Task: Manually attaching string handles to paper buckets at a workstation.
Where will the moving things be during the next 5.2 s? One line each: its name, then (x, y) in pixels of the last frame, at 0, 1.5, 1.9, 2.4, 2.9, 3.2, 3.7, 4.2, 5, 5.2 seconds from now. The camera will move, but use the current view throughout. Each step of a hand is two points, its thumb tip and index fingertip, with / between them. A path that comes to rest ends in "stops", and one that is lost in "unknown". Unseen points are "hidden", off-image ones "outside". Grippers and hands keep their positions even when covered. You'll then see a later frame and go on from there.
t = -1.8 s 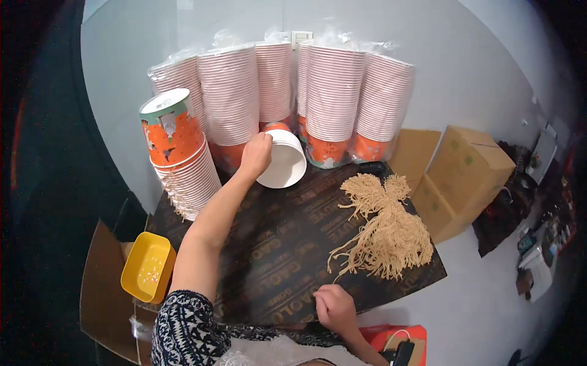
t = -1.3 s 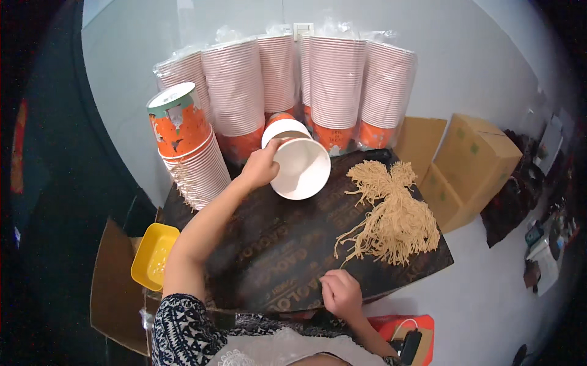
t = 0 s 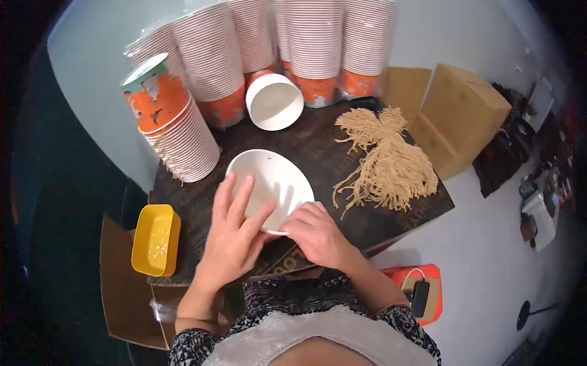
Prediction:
orange printed paper bucket: (270, 190) (250, 201) (251, 202) (249, 201) (248, 199) (262, 189) stops
tan twine string: hidden (321, 230) (285, 233) (282, 231) (281, 222) (276, 223) (280, 228) (277, 202) (287, 201) (286, 199)
left hand: (262, 230)/(267, 207) (257, 238)/(255, 232) (257, 237)/(249, 229) (248, 230)/(244, 224) (268, 228)/(273, 225) (256, 210)/(255, 216) (267, 207)/(269, 214) (277, 215)/(277, 211) (279, 211)/(277, 208) (281, 208)/(278, 206)
right hand: (290, 235)/(285, 230) (281, 265)/(282, 260) (290, 236)/(295, 221) (285, 234)/(289, 220) (281, 228)/(284, 217) (286, 232)/(290, 219) (285, 237)/(285, 234) (284, 198)/(280, 198) (298, 201)/(294, 195) (293, 204)/(292, 199)

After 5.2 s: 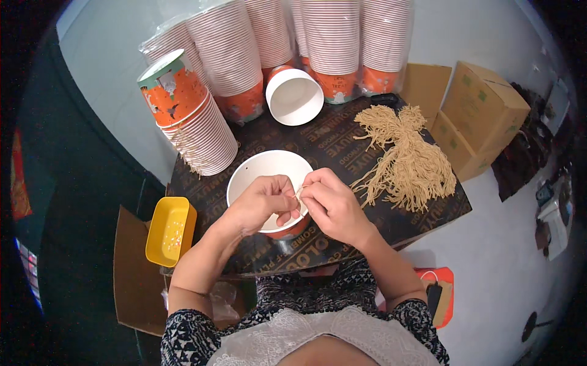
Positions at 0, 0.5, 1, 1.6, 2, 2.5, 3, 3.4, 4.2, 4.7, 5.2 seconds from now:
orange printed paper bucket: (271, 192) (271, 192) (271, 192) (271, 192) (271, 192) (271, 192) (271, 192) (271, 192) (271, 192) (303, 202) (242, 192)
tan twine string: (299, 196) (304, 200) (304, 193) (302, 200) (302, 204) (302, 208) (303, 208) (307, 214) (308, 211) (347, 166) (310, 196)
left hand: (294, 205)/(291, 203) (299, 206)/(295, 201) (298, 202)/(298, 195) (296, 204)/(290, 199) (286, 193)/(283, 193) (290, 205)/(290, 200) (299, 210)/(295, 205) (302, 212)/(298, 207) (280, 199)/(277, 197) (238, 223)/(262, 214) (257, 227)/(257, 219)
right hand: (306, 201)/(305, 196) (310, 205)/(308, 199) (311, 197)/(305, 188) (308, 204)/(308, 199) (314, 218)/(309, 212) (313, 207)/(311, 209) (306, 204)/(300, 210) (311, 204)/(299, 212) (332, 226)/(334, 225) (359, 169)/(359, 172) (349, 196)/(342, 193)

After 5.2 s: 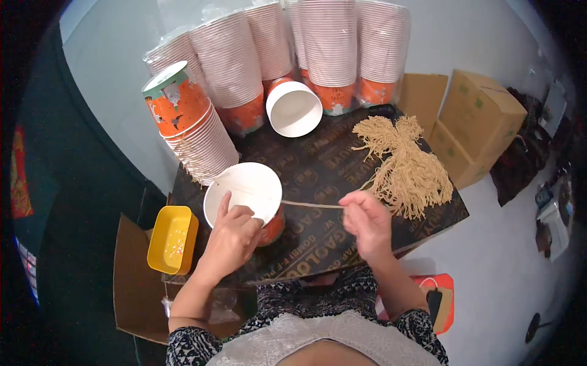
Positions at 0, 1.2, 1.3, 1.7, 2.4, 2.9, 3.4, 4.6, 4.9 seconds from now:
tan twine string: (310, 205) (289, 214) (290, 213) (288, 210) (281, 201) (282, 200) (283, 200) (269, 197) (273, 194)
left hand: (259, 235)/(259, 227) (296, 254)/(295, 258) (292, 253)/(291, 259) (274, 243)/(281, 262) (261, 249)/(269, 265) (243, 216)/(245, 216) (272, 218)/(274, 216) (284, 217)/(285, 214) (286, 213)/(285, 214)
right hand: (348, 204)/(341, 202) (304, 247)/(295, 234) (300, 251)/(293, 241) (292, 241)/(296, 242) (286, 227)/(293, 230) (284, 220)/(291, 224) (281, 222)/(287, 222) (290, 208)/(278, 197) (285, 202)/(277, 191)

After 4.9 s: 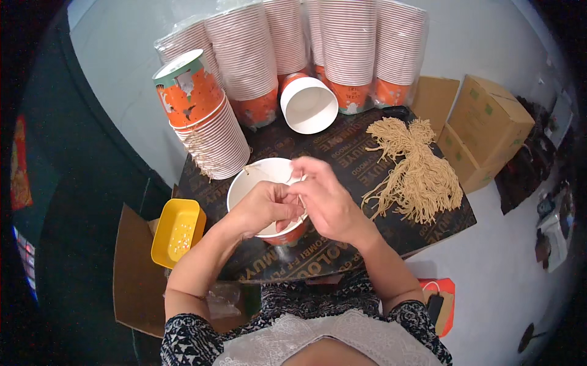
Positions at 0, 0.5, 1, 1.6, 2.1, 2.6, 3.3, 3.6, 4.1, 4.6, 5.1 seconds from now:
tan twine string: (289, 193) (304, 202) (306, 202) (304, 205) (305, 208) (303, 211) (307, 206) (305, 210) (293, 198) stops
left hand: (300, 212)/(300, 214) (303, 211)/(301, 212) (304, 217)/(299, 209) (300, 210)/(294, 208) (296, 205)/(291, 206) (293, 198)/(287, 201) (300, 204)/(300, 201) (298, 207)/(295, 203) (299, 233)/(301, 226) stops
right hand: (302, 202)/(295, 190) (313, 209)/(314, 203) (316, 207)/(314, 202) (313, 208)/(306, 200) (317, 212)/(318, 209) (320, 218)/(318, 215) (311, 215)/(314, 211) (308, 218)/(312, 216) (311, 219)/(316, 217) (309, 224)/(310, 219) (309, 224)/(310, 219)

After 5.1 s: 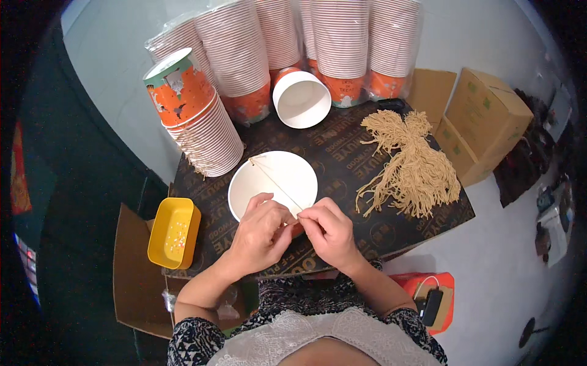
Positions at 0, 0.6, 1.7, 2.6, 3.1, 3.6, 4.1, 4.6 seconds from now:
orange printed paper bucket: (272, 191) (272, 191) (272, 191) (272, 191) (272, 191) (293, 188) (304, 185) (248, 195)
tan twine string: (283, 193) (282, 193) (284, 193) (284, 192) (287, 191) (307, 222) (317, 200) (297, 173)
left hand: (291, 226)/(290, 221) (291, 224)/(290, 219) (294, 225)/(292, 219) (292, 226)/(295, 217) (291, 224)/(289, 220) (281, 223)/(281, 221) (259, 198)/(249, 192) (201, 185)/(199, 188)
right hand: (302, 219)/(303, 215) (301, 223)/(301, 218) (302, 221)/(301, 220) (301, 219)/(301, 221) (309, 217)/(307, 213) (330, 215)/(326, 208) (316, 231)/(312, 225) (322, 246)/(315, 245)

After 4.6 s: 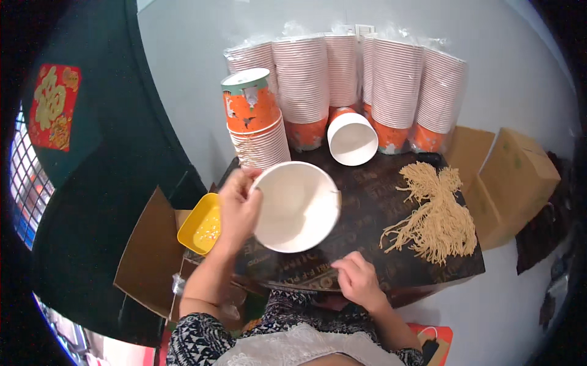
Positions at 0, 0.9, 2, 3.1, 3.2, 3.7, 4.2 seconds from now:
orange printed paper bucket: (293, 207) (207, 74) (256, 99) (249, 102) stops
orange printed paper bucket: (353, 143) (353, 143) (353, 143) (351, 145) (351, 146) (350, 160) (333, 214)
left hand: (253, 189)/(251, 191) (233, 72)/(232, 66) (262, 102)/(251, 82) (328, 148)/(324, 150) (328, 150)/(324, 151) (330, 172)/(331, 173) (309, 222)/(308, 203)
right hand: (342, 269)/(336, 266) (379, 273)/(376, 270) (377, 271)/(374, 267) (372, 149)/(378, 149) (372, 150)/(377, 150) (372, 166)/(373, 167) (374, 201)/(373, 197)

